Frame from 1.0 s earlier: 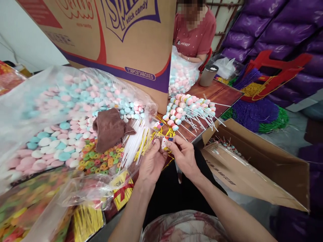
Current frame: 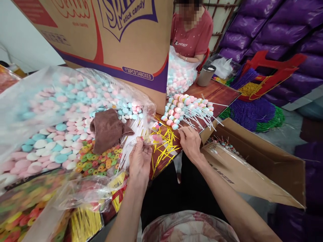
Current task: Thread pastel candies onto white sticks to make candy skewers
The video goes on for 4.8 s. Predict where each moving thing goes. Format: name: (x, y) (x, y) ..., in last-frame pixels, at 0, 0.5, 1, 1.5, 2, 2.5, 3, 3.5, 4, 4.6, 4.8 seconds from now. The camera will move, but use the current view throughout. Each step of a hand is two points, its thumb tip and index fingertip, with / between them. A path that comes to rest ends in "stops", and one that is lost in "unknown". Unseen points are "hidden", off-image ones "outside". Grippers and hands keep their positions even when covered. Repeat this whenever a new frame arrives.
clear printed candy wrapper: (150, 140) (149, 135) (147, 139) (150, 143) (150, 144) (150, 144) (150, 143) (150, 139) (148, 143) (149, 146) (149, 146)
pastel candy skewer: hidden (170, 137) (170, 142) (165, 146) (163, 147) (161, 148) (158, 148) (156, 144) (153, 149) stops
left hand: (139, 137)/(141, 140) (137, 135)/(139, 138) (143, 134)/(142, 138) (149, 135)/(148, 135) (148, 137)/(150, 138) (149, 137)/(154, 139) (149, 138)/(156, 142) (155, 141)/(162, 143) (143, 134)/(149, 136) (148, 138)/(152, 141) (145, 138)/(152, 140)
right hand: (181, 130)/(179, 133) (189, 144)/(187, 145) (190, 146)/(188, 149) (184, 149)/(180, 152) (180, 152)/(177, 155) (178, 154)/(175, 158) (170, 159)/(170, 165) (166, 155)/(167, 162) (167, 159)/(163, 160) (163, 159)/(160, 164) (164, 158)/(164, 164)

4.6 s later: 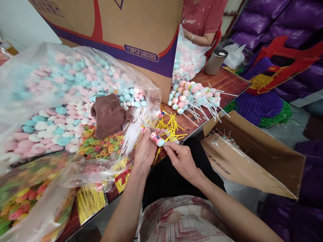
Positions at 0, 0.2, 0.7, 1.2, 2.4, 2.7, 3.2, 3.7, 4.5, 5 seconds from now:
clear printed candy wrapper: (150, 133) (150, 133) (151, 131) (152, 134) (152, 133) (151, 130) (148, 129) (144, 131) (147, 129) (149, 127)
pastel candy skewer: (154, 136) (154, 137) (154, 134) (154, 135) (155, 134) (153, 131) (149, 130) (145, 133) (152, 125) (149, 127)
left hand: (150, 125)/(153, 129) (147, 125)/(154, 128) (153, 126)/(157, 130) (155, 128)/(160, 129) (157, 130)/(165, 131) (158, 128)/(161, 130) (154, 126)/(156, 129) (156, 128)/(156, 130) unknown
right hand: (164, 147)/(161, 151) (166, 145)/(166, 151) (164, 144)/(163, 150) (167, 143)/(166, 150) (168, 144)/(166, 151) (163, 146)/(159, 146) (161, 152)/(155, 139) (164, 150)/(158, 147) (162, 144)/(163, 153) (161, 146)/(163, 156)

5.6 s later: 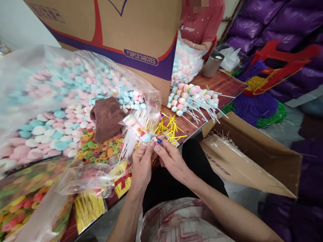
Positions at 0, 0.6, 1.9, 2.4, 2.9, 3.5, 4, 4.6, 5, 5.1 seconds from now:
clear printed candy wrapper: (137, 129) (141, 125) (160, 123) (162, 124) (166, 124) (162, 121) (177, 124) (250, 126) hidden hidden
pastel candy skewer: (137, 129) (141, 126) (160, 124) (162, 125) (165, 126) (162, 121) (177, 125) (250, 126) hidden hidden
yellow twist tie: hidden (168, 134) (155, 136) (158, 140) (162, 140) (161, 136) (176, 135) (240, 127) hidden hidden
left hand: (156, 141)/(159, 143) (146, 141)/(146, 141) (160, 138)/(156, 138) (159, 135)/(157, 140) (164, 140)/(163, 138) (165, 137)/(161, 138) (169, 132)/(172, 140) (150, 130)/(150, 127) (132, 131)/(131, 129) (137, 128)/(137, 127)
right hand: (156, 145)/(159, 155) (174, 134)/(170, 137) (163, 138)/(161, 141) (162, 138)/(164, 143) (166, 140)/(167, 142) (167, 139)/(161, 141) (184, 135)/(181, 140) (227, 135)/(225, 134) (178, 143)/(175, 142) (174, 143)/(171, 144)

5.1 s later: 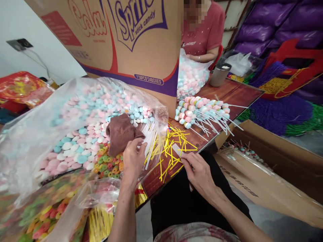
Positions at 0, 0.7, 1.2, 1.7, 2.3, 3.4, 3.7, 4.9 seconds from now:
clear printed candy wrapper: hidden (161, 124) (170, 133) (173, 143) (176, 146) (170, 143) (166, 140) (155, 143)
pastel candy skewer: hidden hidden hidden hidden hidden hidden (203, 102) (180, 151)
left hand: (146, 143)/(146, 141) (162, 125)/(161, 124) (167, 130)/(169, 133) (172, 146)/(177, 150) (174, 142)/(173, 142) (163, 139)/(161, 140) (159, 139)/(158, 142) (149, 137)/(152, 143)
right hand: (183, 158)/(180, 159) (183, 157)/(179, 157) (179, 141)/(178, 140) (177, 142)/(177, 138) (183, 141)/(186, 152) (179, 139)/(189, 149) (201, 107)/(201, 111) (203, 156)/(200, 160)

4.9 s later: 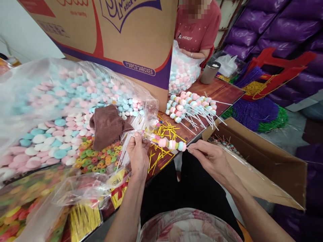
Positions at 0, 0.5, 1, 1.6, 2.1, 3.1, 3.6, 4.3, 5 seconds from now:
clear printed candy wrapper: (145, 136) (145, 138) (143, 137) (147, 137) (149, 138) (151, 136) (151, 136) (129, 143) (142, 129)
pastel candy skewer: (169, 144) (171, 142) (168, 144) (165, 143) (161, 144) (151, 137) (151, 137) (129, 144) (142, 130)
left hand: (138, 130)/(142, 137) (139, 130)/(142, 138) (137, 133)/(141, 141) (146, 134)/(149, 143) (148, 133)/(154, 138) (156, 136)/(158, 138) (162, 146)/(166, 144) (142, 159)/(145, 155) (146, 141)/(145, 148)
right hand: (191, 148)/(188, 152) (193, 149)/(190, 152) (190, 155)/(185, 156) (183, 155)/(177, 154) (177, 153)/(171, 156) (169, 165)/(173, 176) (161, 159)/(165, 168) (152, 168)/(155, 179) (166, 140)/(165, 141)

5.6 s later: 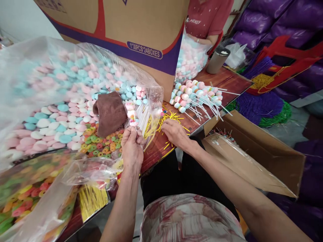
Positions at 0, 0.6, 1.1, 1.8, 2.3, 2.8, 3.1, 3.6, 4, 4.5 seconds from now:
clear printed candy wrapper: (131, 114) (141, 115) (147, 114) (159, 114) (162, 117) (161, 118) (161, 118) (163, 146) (168, 124) (220, 118)
pastel candy skewer: (131, 115) (141, 116) (147, 114) (159, 114) (162, 118) (161, 118) (161, 119) (164, 144) (169, 124) (220, 118)
yellow twist tie: hidden hidden (168, 111) (159, 128) (160, 132) (160, 131) (160, 131) (174, 131) (180, 134) (221, 132)
pile of yellow twist ties: (166, 122) (164, 124) (172, 121) stops
left hand: (140, 126)/(136, 132) (145, 127)/(142, 131) (151, 127)/(144, 128) (159, 124)/(156, 131) (161, 128)/(158, 134) (163, 131)/(160, 132) (164, 131)/(159, 132) (157, 122)/(170, 129) (182, 134)/(184, 136) (172, 129)/(173, 131)
right hand: (163, 129)/(161, 133) (169, 116)/(166, 119) (170, 107)/(172, 103) (161, 128)/(162, 131) (163, 131)/(167, 134) (163, 131)/(166, 134) (169, 135)/(161, 135) (177, 129)/(176, 134) (186, 136)/(180, 138) (221, 142)/(220, 145)

